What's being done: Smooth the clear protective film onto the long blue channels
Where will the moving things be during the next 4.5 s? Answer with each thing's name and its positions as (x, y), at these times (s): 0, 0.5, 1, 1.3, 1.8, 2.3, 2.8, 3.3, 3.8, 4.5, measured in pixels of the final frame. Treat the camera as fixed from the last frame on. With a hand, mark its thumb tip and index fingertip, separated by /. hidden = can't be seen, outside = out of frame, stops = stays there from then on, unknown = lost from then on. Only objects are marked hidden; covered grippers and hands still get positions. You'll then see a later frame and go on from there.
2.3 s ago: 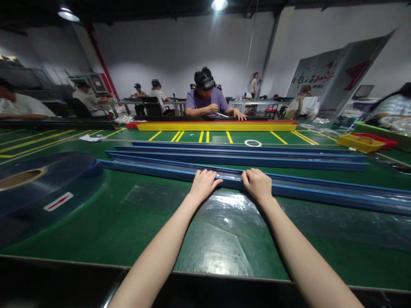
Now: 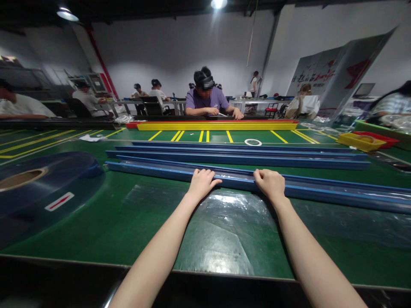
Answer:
long blue channel with clear film: (243, 180) (243, 180) (244, 180) (243, 181) (254, 182) stops
right hand: (257, 171)/(258, 179) (239, 172)/(243, 179) (239, 168)/(242, 177) (240, 167)/(242, 177) (258, 167)/(259, 177) (258, 168)/(259, 177) (258, 168)/(258, 177) (258, 168)/(258, 177) (246, 169)/(247, 177) (238, 171)/(240, 178)

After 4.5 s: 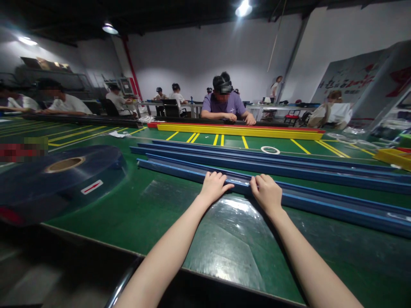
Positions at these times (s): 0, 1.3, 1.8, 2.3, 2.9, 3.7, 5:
right hand: (253, 178)/(254, 186) (271, 180)/(273, 188) (260, 179)/(262, 188) (254, 179)/(255, 187) (254, 180)/(254, 188) (246, 177)/(249, 185) (259, 179)/(264, 189)

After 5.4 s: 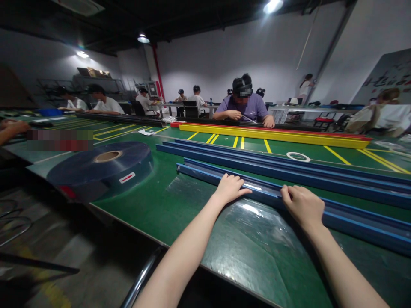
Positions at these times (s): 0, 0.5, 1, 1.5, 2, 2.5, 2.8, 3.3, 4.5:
long blue channel with clear film: (302, 204) (296, 200) (290, 197) (283, 194) (278, 193) (274, 193) (274, 193) (272, 194) (270, 197)
left hand: (252, 192)/(240, 187) (252, 193)/(241, 185) (227, 184)/(220, 179) (219, 182)/(212, 179) (210, 179)/(204, 175) (206, 174)/(200, 174) (204, 172)/(201, 176) (205, 173)/(203, 176) (187, 168)/(189, 173)
right hand: (284, 187)/(288, 198) (268, 184)/(273, 193) (256, 183)/(263, 193) (240, 191)/(245, 193) (235, 188)/(237, 189) (224, 184)/(228, 187) (211, 179)/(213, 181) (211, 178)/(212, 183) (209, 183)/(213, 184)

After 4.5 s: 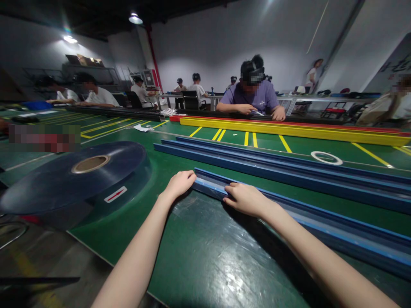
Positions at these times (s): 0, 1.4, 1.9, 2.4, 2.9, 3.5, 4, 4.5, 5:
long blue channel with clear film: (315, 226) (332, 231) (358, 241) (368, 242) (368, 241) (357, 238) (320, 224) (314, 222) (314, 211)
left hand: (194, 176)/(196, 181) (190, 169)/(193, 167) (254, 194)/(260, 189) (290, 205)/(281, 196) (288, 202)/(279, 197) (265, 190)/(264, 191) (225, 175)/(224, 180) (301, 210)/(285, 200) (272, 191)/(265, 189)
right hand: (225, 198)/(227, 197) (267, 206)/(258, 197) (305, 206)/(302, 213) (308, 206)/(304, 211) (319, 209)/(313, 211) (325, 211)/(320, 210) (378, 216)/(375, 225) (375, 214)/(366, 227) (350, 216)/(341, 209)

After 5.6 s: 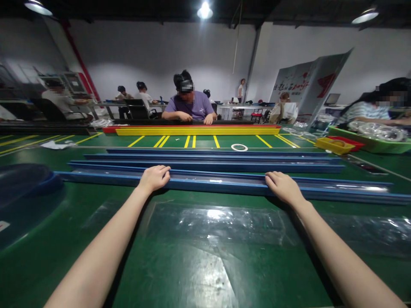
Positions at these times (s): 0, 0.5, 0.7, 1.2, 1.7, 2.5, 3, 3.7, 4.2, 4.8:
long blue channel with clear film: (222, 183) (222, 180) (221, 179) (213, 177) (210, 177) (205, 173) (212, 175) (212, 171) (212, 168) (210, 164)
left hand: (169, 172)/(172, 170) (161, 170)/(163, 168) (164, 169)/(164, 168) (202, 171)/(199, 171) (198, 170)/(196, 170) (180, 166)/(182, 161) (205, 170)/(207, 162) (192, 168)/(191, 161) (191, 165)/(191, 160) (188, 162)/(189, 157)
right hand: (264, 177)/(264, 179) (257, 174)/(258, 180) (249, 172)/(250, 177) (227, 170)/(230, 174) (224, 170)/(228, 173) (224, 166)/(229, 167) (247, 171)/(249, 170) (235, 170)/(233, 163) (230, 165)/(231, 161) (225, 164)/(227, 158)

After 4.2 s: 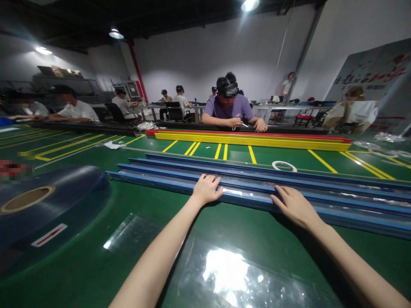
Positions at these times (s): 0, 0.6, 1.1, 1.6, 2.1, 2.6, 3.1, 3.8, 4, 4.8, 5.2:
long blue channel with clear film: (256, 171) (256, 171) (252, 171) (252, 171) (253, 173) (252, 170) (255, 173) (272, 217) (271, 222) (244, 213) (234, 207)
left hand: (222, 187)/(221, 179) (218, 182)/(219, 175) (230, 167)/(229, 159) (238, 168)/(234, 162) (239, 168)/(232, 162) (238, 168)/(232, 156) (243, 175)/(239, 155) (265, 234)/(254, 195) (263, 239)/(250, 201) (227, 219)/(220, 194) (216, 212)/(211, 191)
right hand: (271, 196)/(273, 188) (264, 192)/(267, 183) (261, 172)/(263, 165) (253, 170)/(257, 165) (251, 171)/(260, 169) (252, 171)/(262, 160) (269, 176)/(276, 160) (299, 236)/(307, 209) (295, 243)/(304, 216) (250, 226)/(261, 206) (237, 219)/(251, 203)

